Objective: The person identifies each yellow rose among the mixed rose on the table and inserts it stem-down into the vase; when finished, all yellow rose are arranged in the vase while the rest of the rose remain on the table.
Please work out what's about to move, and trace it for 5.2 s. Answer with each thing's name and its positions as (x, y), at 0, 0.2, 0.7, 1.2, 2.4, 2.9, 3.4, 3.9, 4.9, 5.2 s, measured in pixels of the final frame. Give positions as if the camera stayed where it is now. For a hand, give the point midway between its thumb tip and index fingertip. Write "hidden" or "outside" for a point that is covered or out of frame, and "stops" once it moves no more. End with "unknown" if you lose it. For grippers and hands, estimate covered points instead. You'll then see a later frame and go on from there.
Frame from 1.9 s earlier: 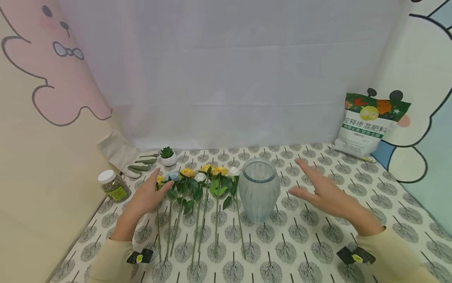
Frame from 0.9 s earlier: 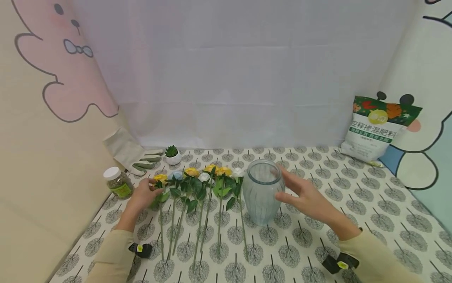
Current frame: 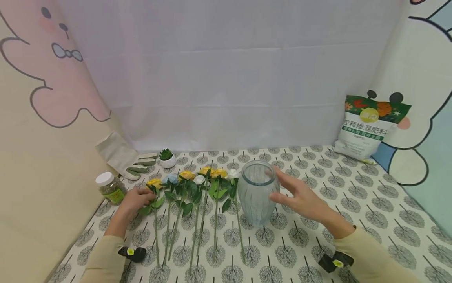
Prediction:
yellow rose: (155, 210) (154, 209) (152, 202) (154, 195) (166, 167) (163, 153) (168, 145) (180, 138) (226, 151) (232, 153)
left hand: (153, 194) (151, 193) (151, 181) (149, 172) (142, 153) (131, 137) (139, 134) (152, 126) (208, 141) (215, 143)

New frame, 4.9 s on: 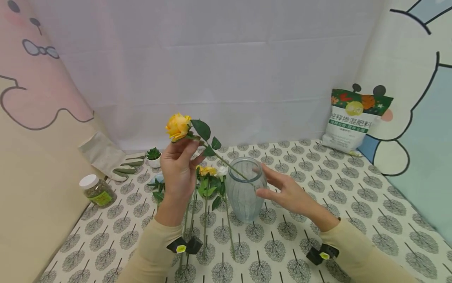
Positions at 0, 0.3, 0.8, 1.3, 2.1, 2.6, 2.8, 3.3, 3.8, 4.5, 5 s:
yellow rose: (210, 149) (217, 151) (226, 157) (233, 161) (237, 165) (236, 165) stops
left hand: (193, 139) (200, 141) (212, 146) (225, 150) (231, 155) (228, 155) (225, 155) (218, 160) (189, 156) (166, 177) (171, 181)

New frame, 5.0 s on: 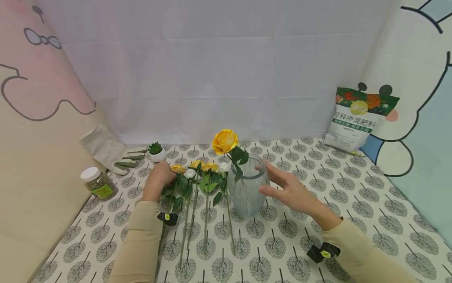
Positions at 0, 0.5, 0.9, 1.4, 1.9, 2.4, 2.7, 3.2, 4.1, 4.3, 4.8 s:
yellow rose: (173, 195) (173, 193) (169, 184) (165, 176) (162, 166) (167, 162) (165, 161) (166, 155) (170, 139) (168, 137) (176, 139)
left hand: (173, 177) (172, 176) (169, 163) (166, 151) (154, 137) (148, 135) (140, 132) (136, 130) (133, 124) (132, 124) (141, 125)

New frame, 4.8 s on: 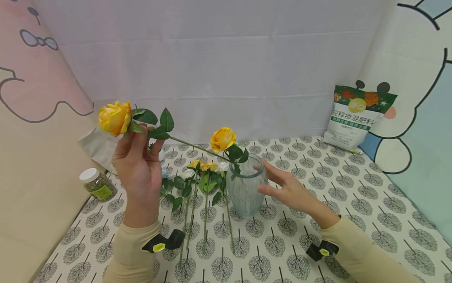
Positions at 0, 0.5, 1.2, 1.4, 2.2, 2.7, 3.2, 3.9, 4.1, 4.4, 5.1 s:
yellow rose: (170, 138) (185, 140) (209, 146) (215, 150) (226, 156) (228, 158) (233, 161) stops
left hand: (138, 125) (156, 128) (186, 138) (194, 140) (211, 149) (213, 150) (224, 150) (228, 153) (228, 153) (222, 150) (205, 157)

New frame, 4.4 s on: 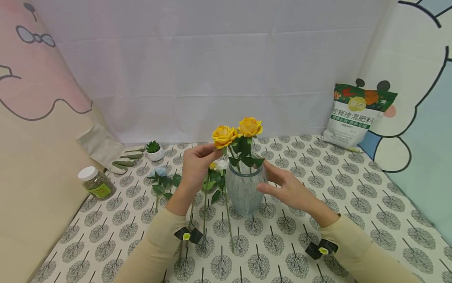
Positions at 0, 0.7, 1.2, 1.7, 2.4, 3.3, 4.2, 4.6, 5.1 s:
yellow rose: (206, 194) (206, 194) (206, 194) (206, 194) (208, 193) (201, 184) (198, 172) (196, 168) (193, 156)
left hand: (221, 149) (205, 156) (205, 175) (205, 179) (209, 179) (203, 165) (197, 148) (190, 140) (176, 129)

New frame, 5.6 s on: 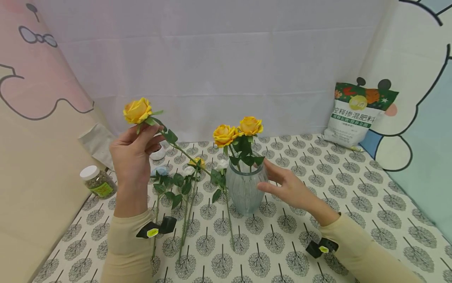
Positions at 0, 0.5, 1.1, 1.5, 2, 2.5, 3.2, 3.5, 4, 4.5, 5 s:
yellow rose: (177, 147) (160, 140) (162, 136) (185, 141) (195, 145) (207, 149) (214, 147) (218, 147) (224, 151) (225, 154) (232, 157)
left hand: (152, 122) (127, 119) (128, 120) (160, 125) (172, 133) (184, 137) (198, 134) (201, 134) (209, 139) (214, 140) (224, 146)

